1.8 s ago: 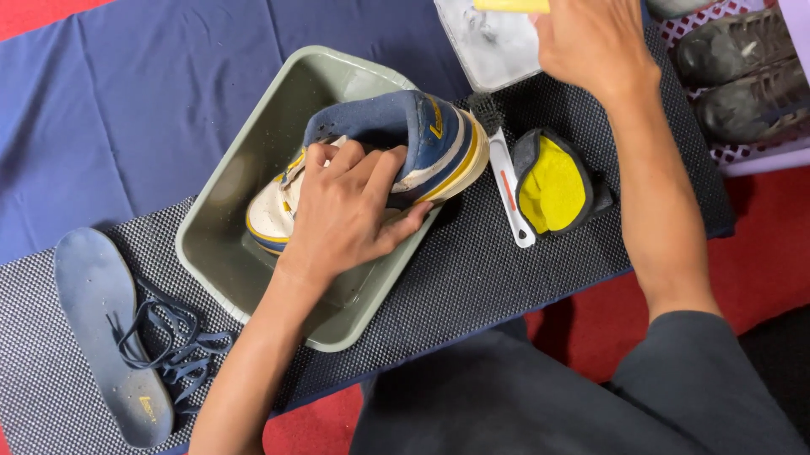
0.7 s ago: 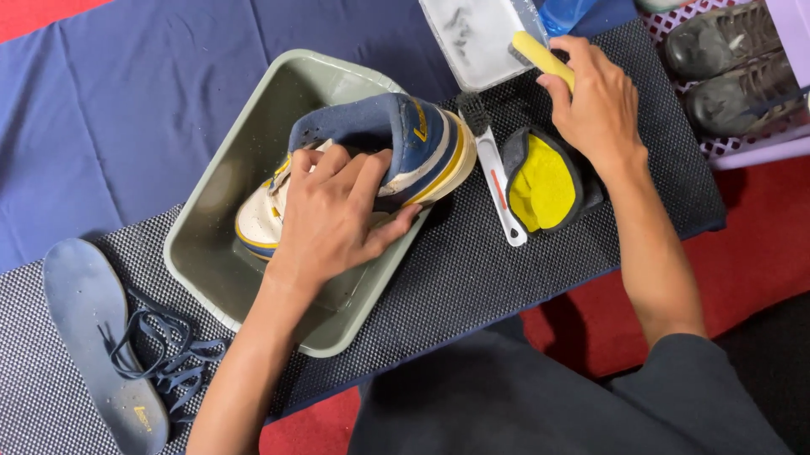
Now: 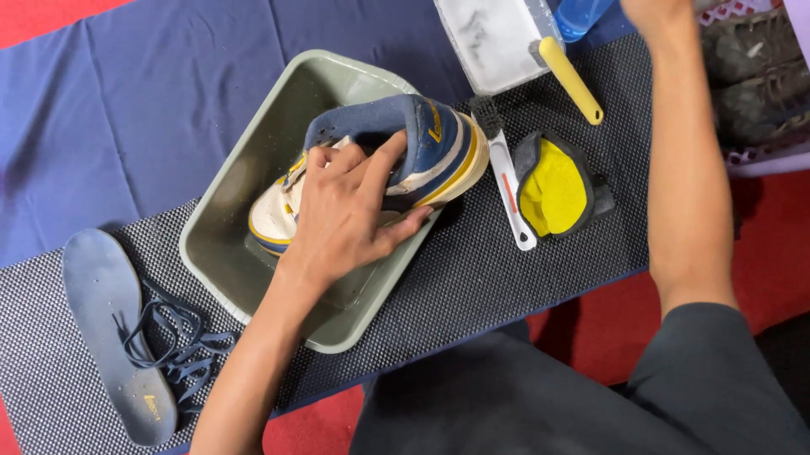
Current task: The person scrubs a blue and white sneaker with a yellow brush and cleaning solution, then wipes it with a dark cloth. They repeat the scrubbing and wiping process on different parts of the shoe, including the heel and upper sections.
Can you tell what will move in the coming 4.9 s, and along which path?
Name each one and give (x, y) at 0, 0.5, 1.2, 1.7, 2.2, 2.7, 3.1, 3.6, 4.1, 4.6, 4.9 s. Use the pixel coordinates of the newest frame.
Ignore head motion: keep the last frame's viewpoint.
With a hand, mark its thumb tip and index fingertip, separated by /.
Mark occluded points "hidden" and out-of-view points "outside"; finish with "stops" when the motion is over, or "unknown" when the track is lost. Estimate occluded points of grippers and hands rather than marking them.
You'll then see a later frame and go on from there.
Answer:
yellow brush: (571, 81) (571, 81) (571, 81) (571, 81) (571, 81) (574, 57) (571, 58) (587, 60) (522, 73) (495, 47) (483, 63)
blue spray bottle: (585, 11) (678, 63) (606, 115) (591, 67) outside stops
left hand: (430, 206)/(405, 137) (432, 204)/(408, 131) (431, 202)/(408, 130) (430, 207)/(409, 134) (434, 204)/(410, 132) (433, 200)/(408, 129) (433, 200)/(410, 128) (435, 201)/(411, 130) (445, 212)/(405, 143) (407, 146)/(417, 89) (401, 149)/(393, 114)

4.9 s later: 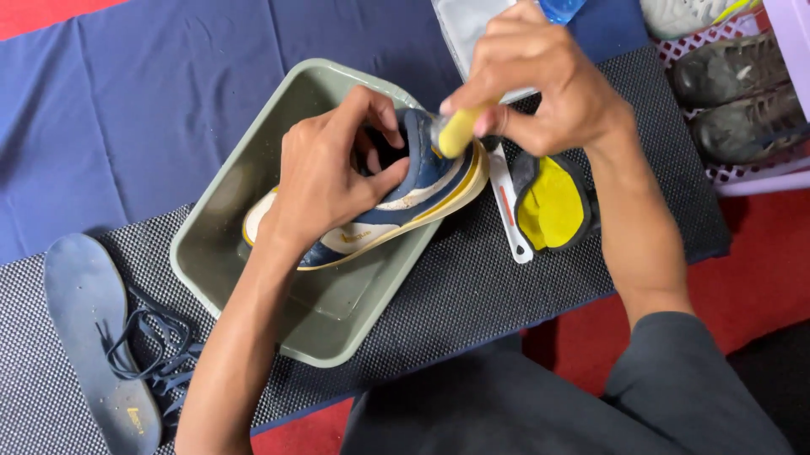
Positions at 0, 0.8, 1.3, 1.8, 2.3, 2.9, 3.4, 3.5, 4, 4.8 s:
yellow brush: (485, 99) (484, 115) (469, 111) (460, 124) (488, 108) (509, 104) (526, 71) (523, 94) stops
left hand: (395, 165)/(388, 131) (402, 156)/(403, 141) (403, 153)/(405, 138) (401, 154)/(405, 138) (403, 152)/(405, 139) (402, 149)/(404, 136) (408, 150)/(405, 139) (409, 149)/(405, 140) (405, 150)/(405, 141) (400, 150)/(402, 140)
right hand: (462, 114)/(455, 113) (458, 124)/(449, 125) (466, 123)/(454, 124) (459, 130)/(453, 138) (476, 132)/(470, 132) (490, 136)/(479, 128) (494, 126)/(489, 125) (493, 132)/(487, 128) (503, 144)/(489, 130) (501, 146)/(491, 138)

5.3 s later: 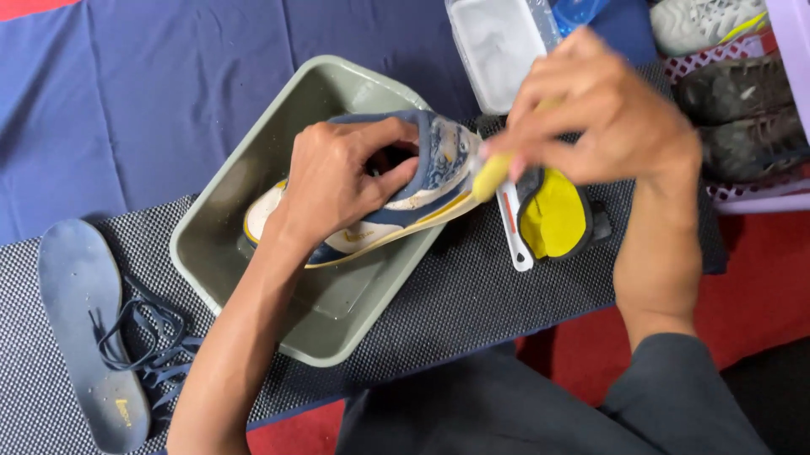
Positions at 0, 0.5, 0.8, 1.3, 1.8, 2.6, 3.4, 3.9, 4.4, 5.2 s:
yellow brush: (528, 133) (525, 92) (519, 88) (503, 96) (507, 106) (523, 115) (520, 120) (521, 126) (517, 135) (517, 114)
right hand: (501, 148)/(494, 147) (496, 108)/(481, 102) (491, 100)/(467, 90) (478, 104)/(463, 94) (485, 118)/(479, 114) (514, 128)/(517, 122) (505, 139)/(512, 129) (508, 143)/(506, 138) (495, 159)/(485, 143) (485, 122)/(453, 144)

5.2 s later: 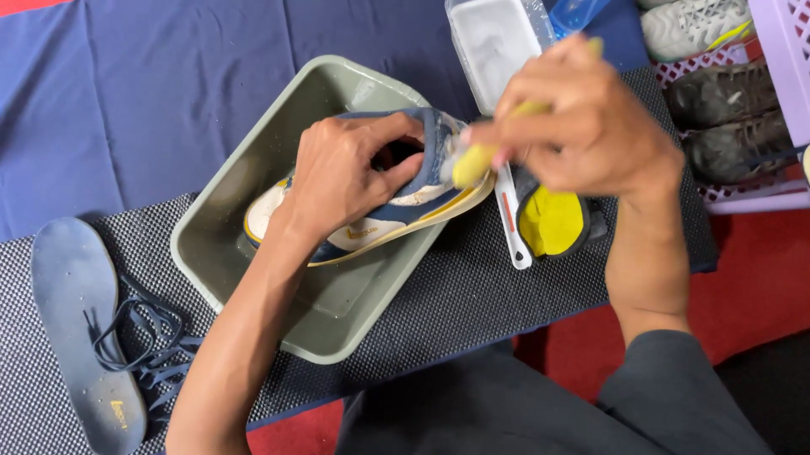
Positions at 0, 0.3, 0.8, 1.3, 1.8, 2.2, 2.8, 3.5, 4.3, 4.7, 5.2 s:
yellow brush: (524, 116) (525, 89) (499, 91) (486, 81) (496, 86) (520, 118) (536, 142) (533, 147) (560, 136) (552, 143) (540, 147)
right hand: (492, 124)/(462, 144) (500, 110)/(457, 133) (484, 96)/(464, 94) (473, 81)/(453, 83) (482, 101)/(466, 99) (487, 146)/(481, 149) (489, 158)/(484, 169) (480, 177)/(479, 173) (494, 183)/(498, 171) (499, 188)/(503, 178) (497, 175)/(501, 178)

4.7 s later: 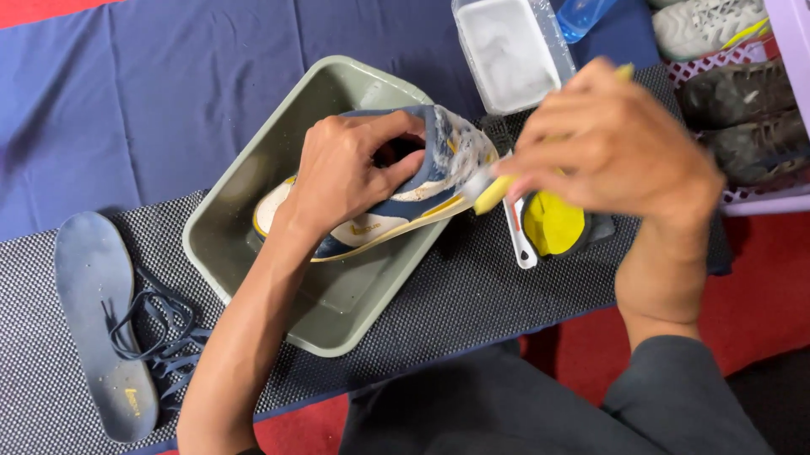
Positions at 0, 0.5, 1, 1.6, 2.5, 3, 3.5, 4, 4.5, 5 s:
yellow brush: (549, 142) (537, 146) (536, 141) (537, 135) (527, 115) (521, 88) (514, 101) (519, 103) (506, 87) (513, 106)
right hand: (497, 186)/(500, 176) (495, 174)/(499, 177) (506, 171)/(502, 166) (511, 177)/(504, 161) (516, 135)/(498, 132) (505, 117)/(491, 116) (499, 111)/(484, 107) (501, 118)/(487, 116) (486, 95)/(471, 93) (483, 112)/(468, 99)

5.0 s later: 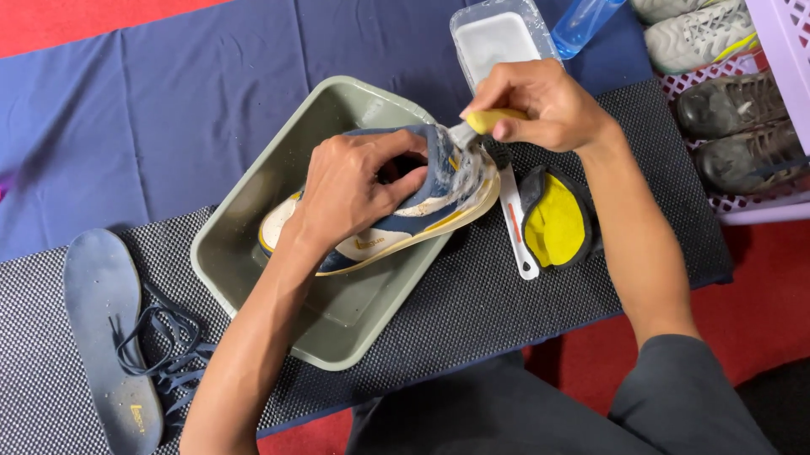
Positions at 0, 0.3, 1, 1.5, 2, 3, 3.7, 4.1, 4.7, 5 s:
yellow brush: (513, 119) (510, 107) (510, 99) (510, 111) (515, 138) (528, 172) (546, 142) (533, 128) (529, 113) (525, 110)
right hand: (484, 126)/(469, 113) (477, 123)/(468, 109) (474, 126)/(466, 109) (475, 129)/(463, 110) (474, 148)/(459, 122) (458, 194)/(460, 188) (463, 186)/(459, 174) (488, 179)/(475, 158) (496, 146)/(481, 127) (487, 135)/(475, 117)

